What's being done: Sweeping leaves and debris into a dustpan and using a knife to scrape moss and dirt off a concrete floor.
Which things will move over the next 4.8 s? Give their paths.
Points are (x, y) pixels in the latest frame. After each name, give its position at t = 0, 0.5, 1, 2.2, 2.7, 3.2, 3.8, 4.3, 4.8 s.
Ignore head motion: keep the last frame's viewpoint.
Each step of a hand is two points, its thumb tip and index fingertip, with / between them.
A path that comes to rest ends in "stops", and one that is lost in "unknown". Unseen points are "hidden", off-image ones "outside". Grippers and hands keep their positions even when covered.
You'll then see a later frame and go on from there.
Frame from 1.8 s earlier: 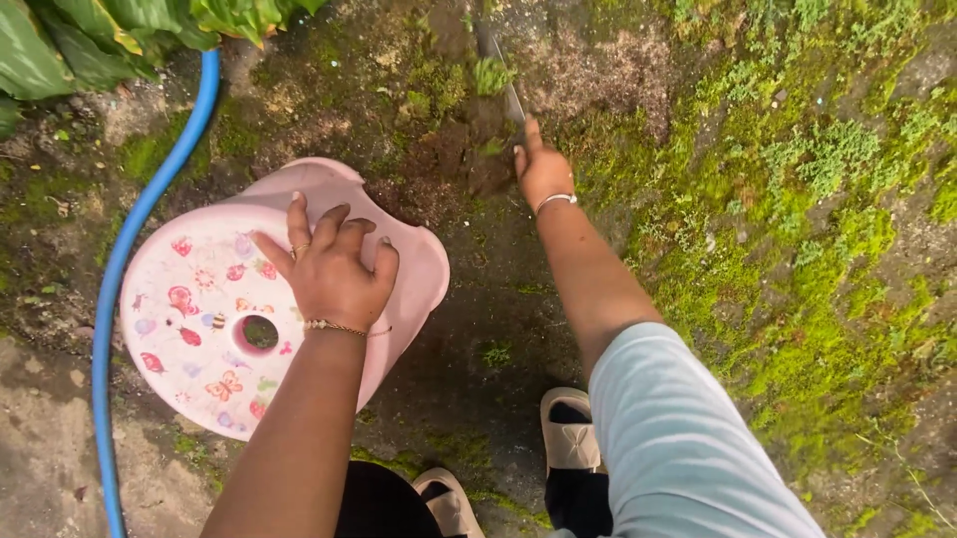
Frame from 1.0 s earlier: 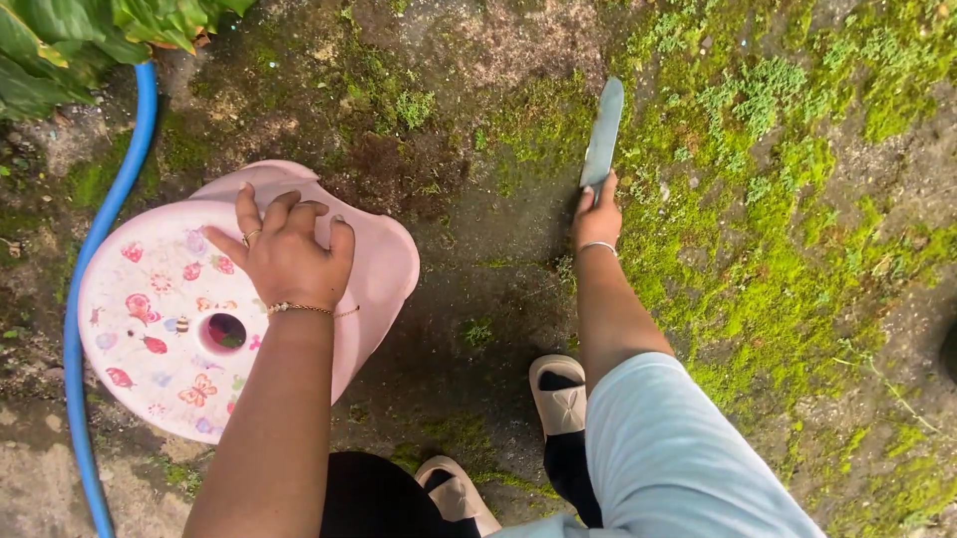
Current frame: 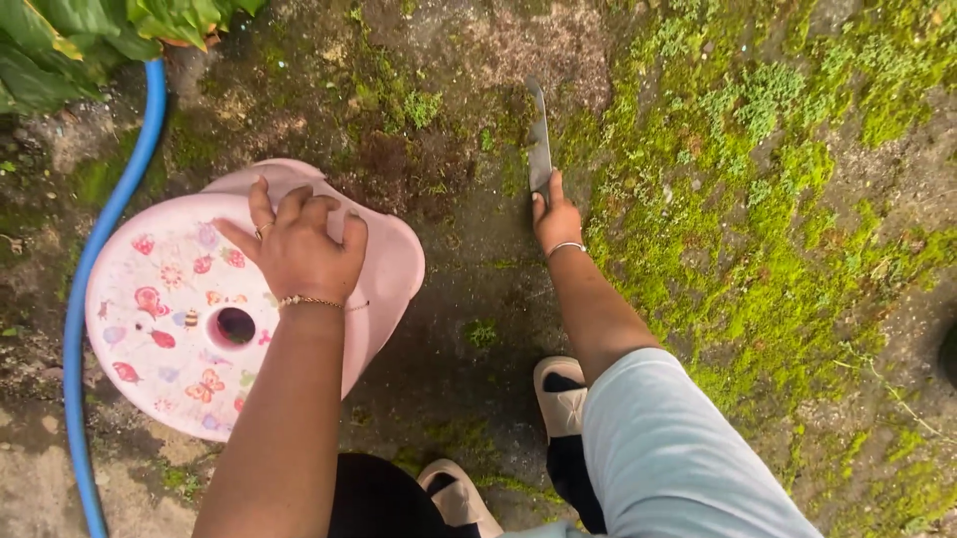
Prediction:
knife with pale blue blade: (540, 149) (521, 168) (415, 147) (565, 166) (480, 192) (568, 176) (547, 153) (560, 144) (513, 179)
right hand: (537, 196)/(558, 168) (521, 209)/(537, 179) (439, 198)/(441, 162) (557, 212)/(577, 184) (504, 237)/(509, 201) (546, 212)/(577, 195) (541, 195)/(561, 167) (561, 192)/(585, 171) (499, 228)/(513, 196)

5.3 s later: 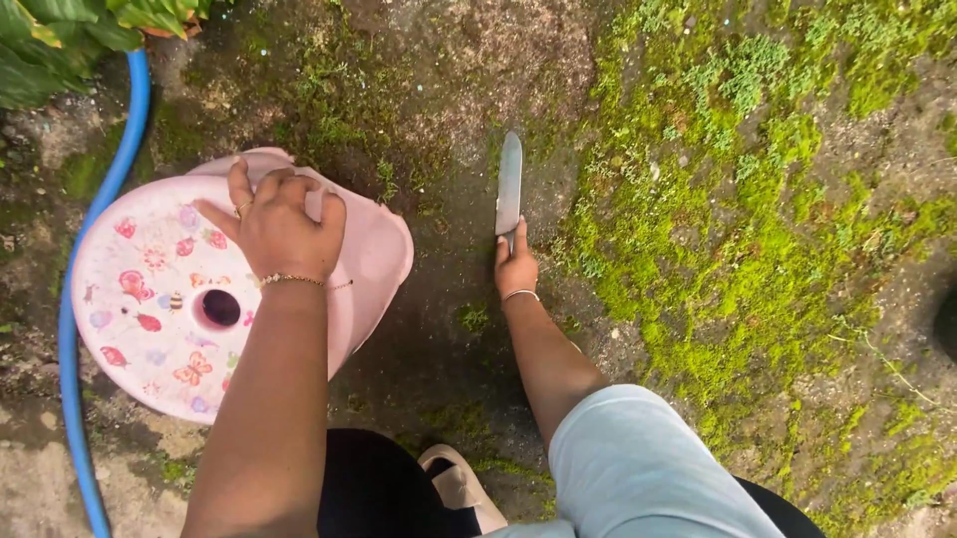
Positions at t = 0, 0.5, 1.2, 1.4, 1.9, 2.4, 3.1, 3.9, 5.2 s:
knife with pale blue blade: (508, 194) (506, 186) (581, 304) (573, 299) (580, 291) (640, 311) (524, 347) (518, 342) (601, 268)
pink plastic stool: (230, 284) (232, 286) (240, 283) (255, 289) (299, 315) (292, 310) (322, 375) (317, 386) (318, 390)
left hand: (329, 199)/(317, 196) (330, 201)/(318, 199) (295, 200)/(307, 196) (315, 219)/(325, 217) (392, 267)/(395, 271) (391, 255)/(399, 259) (416, 357)/(414, 360) (414, 363)/(419, 360) (411, 364)/(415, 361)
right hand: (504, 238)/(525, 214) (498, 229)/(522, 204) (556, 309)/(567, 314) (543, 304)/(557, 315) (546, 308)/(560, 314) (615, 338)/(626, 336) (548, 381)/(557, 375) (553, 364)/(530, 344) (598, 302)/(606, 284)

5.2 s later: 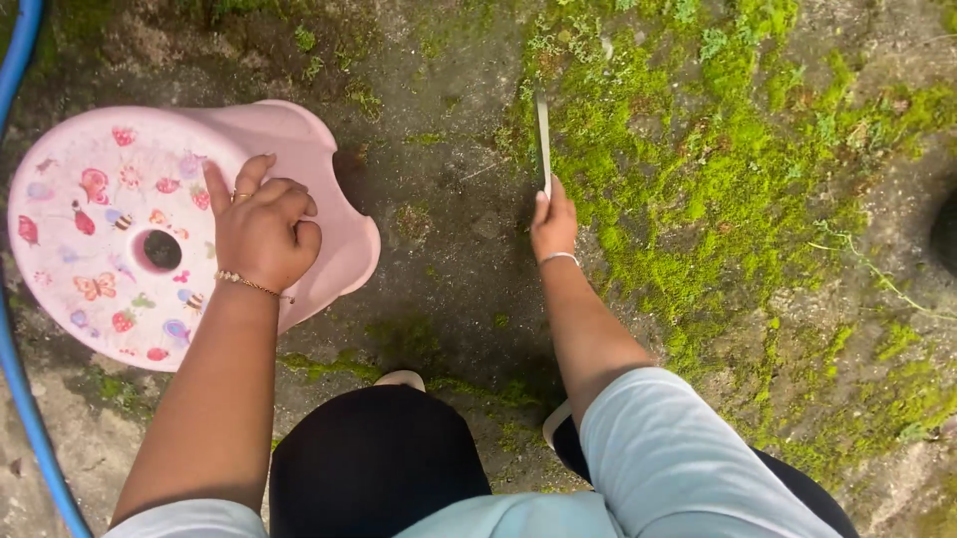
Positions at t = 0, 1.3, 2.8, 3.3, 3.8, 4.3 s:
knife with pale blue blade: (544, 155) (598, 178) (606, 131) (569, 87) (626, 107) (613, 102)
pink plastic stool: (185, 232) (310, 196) (318, 153) stops
left hand: (304, 221)/(310, 220) (420, 200)/(419, 199) (422, 146)/(421, 131) (420, 145)/(420, 131) (426, 146)/(423, 130) (430, 148)/(423, 132)
right hand: (541, 194)/(551, 175) (582, 218)/(611, 197) (587, 170)/(620, 145) (564, 133)/(593, 95) (608, 145)/(644, 121) (597, 136)/(630, 107)

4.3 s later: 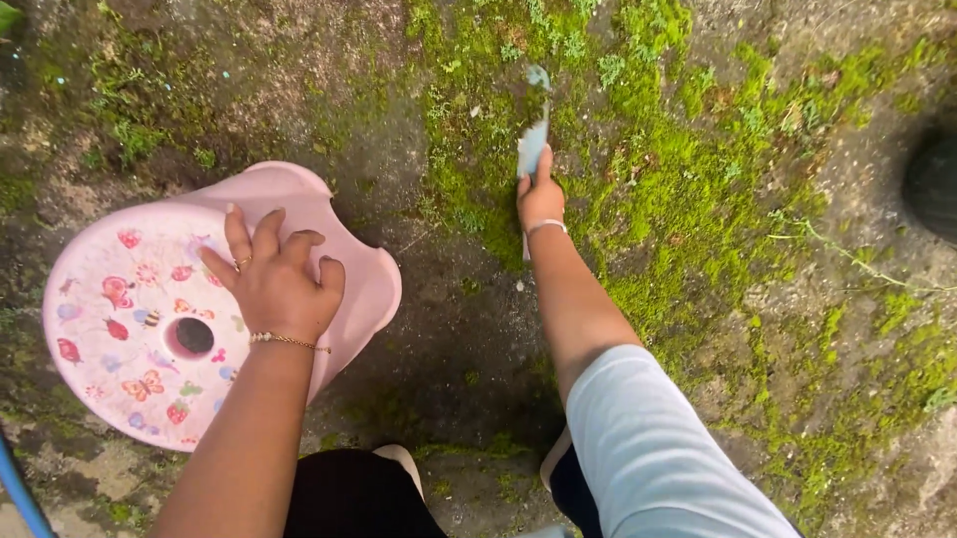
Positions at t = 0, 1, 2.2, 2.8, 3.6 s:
knife with pale blue blade: (532, 142) (514, 157) (476, 146) (467, 152) (426, 160)
pink plastic stool: (212, 306) (207, 304) (196, 316) (194, 321) (196, 328)
right hand: (526, 177)/(550, 144) (506, 202)/(533, 169) (472, 185)/(495, 145) (466, 178)/(486, 138) (461, 211)/(446, 171)

